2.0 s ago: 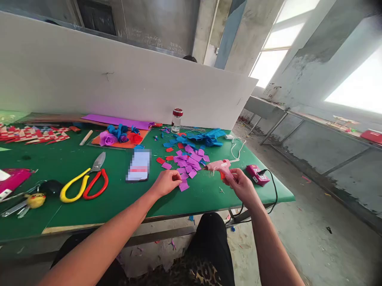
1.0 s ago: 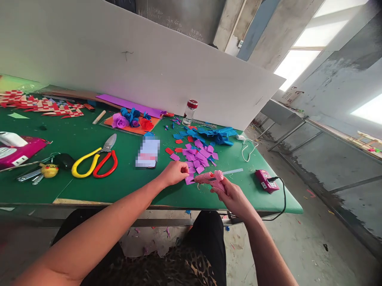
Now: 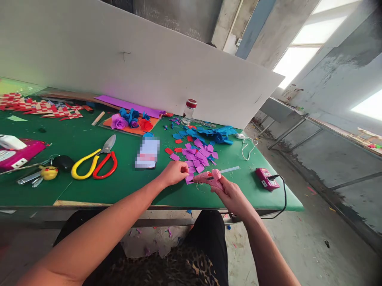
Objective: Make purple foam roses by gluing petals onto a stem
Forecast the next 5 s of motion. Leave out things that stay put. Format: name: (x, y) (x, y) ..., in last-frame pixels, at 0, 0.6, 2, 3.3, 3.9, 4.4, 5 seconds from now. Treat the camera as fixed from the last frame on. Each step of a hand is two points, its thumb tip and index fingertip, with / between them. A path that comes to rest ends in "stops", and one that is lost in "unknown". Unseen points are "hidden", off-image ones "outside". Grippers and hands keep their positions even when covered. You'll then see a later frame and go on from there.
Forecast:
pink hot glue gun: (211, 178) (212, 177) (223, 172) hidden (225, 169) stops
purple foam rose on a stem: hidden hidden hidden hidden (186, 147) (187, 117) (172, 123)
purple foam petal: hidden hidden hidden (212, 158) (241, 146) (208, 122) (188, 122)
left hand: (188, 174)/(188, 176) (187, 175)/(188, 177) (191, 174)/(188, 175) (177, 143)/(180, 147) (181, 146)/(182, 151) (188, 131)/(185, 133) (175, 130)/(174, 131)
right hand: (214, 186)/(210, 173) (215, 186)/(211, 174) (225, 179)/(222, 178) (216, 159)/(213, 161) (247, 148)/(244, 148) (212, 125)/(207, 128) (193, 125)/(186, 128)

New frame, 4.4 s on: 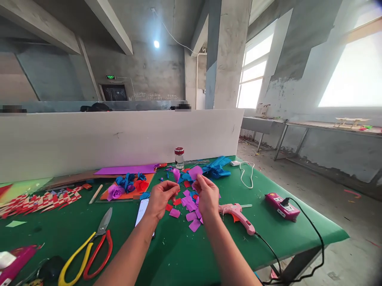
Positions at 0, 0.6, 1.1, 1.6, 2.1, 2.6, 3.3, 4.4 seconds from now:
purple foam rose on a stem: (176, 173) (165, 182) (165, 181) (164, 179) (166, 179) (172, 182) (173, 187) (174, 185)
purple foam petal: (195, 172) (178, 177) (177, 178) (179, 178) (178, 179) (178, 177) (175, 181) (176, 181)
left hand: (180, 186)/(178, 188) (170, 188)/(169, 189) (174, 189)/(171, 191) (173, 187)/(172, 185) (172, 187)/(173, 185) (174, 189)/(173, 189) stops
right hand: (199, 175)/(197, 177) (183, 179)/(179, 183) (182, 179)/(177, 184) (184, 180)/(180, 186) (183, 180)/(180, 185) (182, 180)/(178, 186) (179, 183)/(175, 186) (178, 184)/(176, 188)

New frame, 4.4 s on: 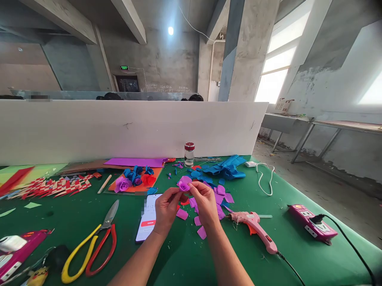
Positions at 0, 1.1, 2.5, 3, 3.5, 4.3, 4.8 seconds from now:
purple foam rose on a stem: (184, 185) (185, 184) (183, 182) (169, 197) (169, 198) (179, 187) (178, 187)
purple foam petal: (186, 180) (187, 182) (184, 181) (170, 197) (171, 198) (180, 187) (179, 187)
left hand: (182, 192)/(184, 192) (184, 193)/(186, 193) (186, 192)/(187, 190) (166, 181)/(172, 191) (170, 190)/(170, 193) (181, 194)/(184, 192) (180, 193)/(183, 187)
right hand: (189, 184)/(186, 188) (187, 193)/(183, 190) (183, 190)/(182, 189) (176, 206)/(174, 206) (176, 207)/(176, 207) (184, 195)/(184, 195) (183, 195)/(183, 197)

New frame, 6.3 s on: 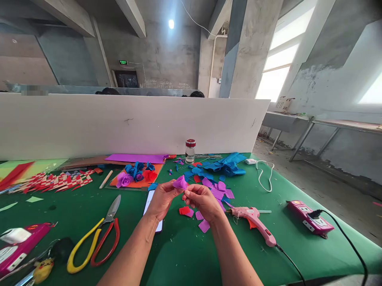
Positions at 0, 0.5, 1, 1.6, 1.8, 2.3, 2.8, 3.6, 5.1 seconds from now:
pink hot glue gun: (250, 214) (250, 214) (250, 214) (250, 214) (250, 214) (250, 214) (250, 214) (246, 211) (224, 191)
left hand: (184, 189)/(185, 186) (185, 189)/(185, 187) (178, 190)/(183, 181) (174, 184)/(175, 187) (174, 182)/(173, 186) (182, 187)/(185, 184) (185, 188)/(188, 187) (190, 188)/(189, 187) (190, 194)/(190, 193)
right hand: (185, 192)/(185, 194) (185, 193)/(184, 195) (187, 192)/(186, 191) (183, 195)/(182, 196) (184, 194)/(183, 194) (187, 190)/(189, 192) (186, 189)/(189, 189) (250, 207)/(249, 211) (216, 211)/(215, 202)

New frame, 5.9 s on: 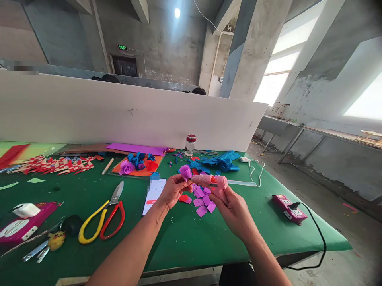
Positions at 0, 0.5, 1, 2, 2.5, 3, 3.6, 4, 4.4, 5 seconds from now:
pink hot glue gun: (214, 182) (212, 182) (213, 183) (221, 181) (217, 180) (217, 180) (219, 179) (221, 179) (217, 183) (222, 180)
right hand: (212, 195)/(211, 189) (211, 195)/(209, 188) (211, 195)/(210, 187) (218, 195)/(218, 194) (217, 192)/(216, 184) (218, 192)/(216, 186) (218, 192)/(217, 185) (220, 192)/(219, 185) (213, 196)/(213, 197) (219, 190)/(217, 189)

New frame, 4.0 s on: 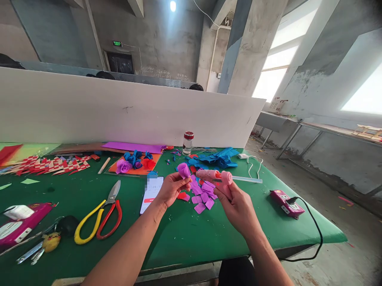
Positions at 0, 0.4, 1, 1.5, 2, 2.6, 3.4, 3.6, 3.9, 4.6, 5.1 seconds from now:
pink hot glue gun: (218, 176) (213, 180) (219, 177) (214, 176) (235, 192) (240, 193) stops
right hand: (217, 189)/(216, 182) (210, 193)/(210, 194) (216, 187)/(214, 186) (217, 180)/(213, 186) (238, 194)/(240, 202) (207, 183)/(209, 174) (185, 176)/(187, 174) (187, 176)/(188, 174) (187, 176)/(187, 174) (189, 176)/(188, 175) (197, 176)/(190, 173)

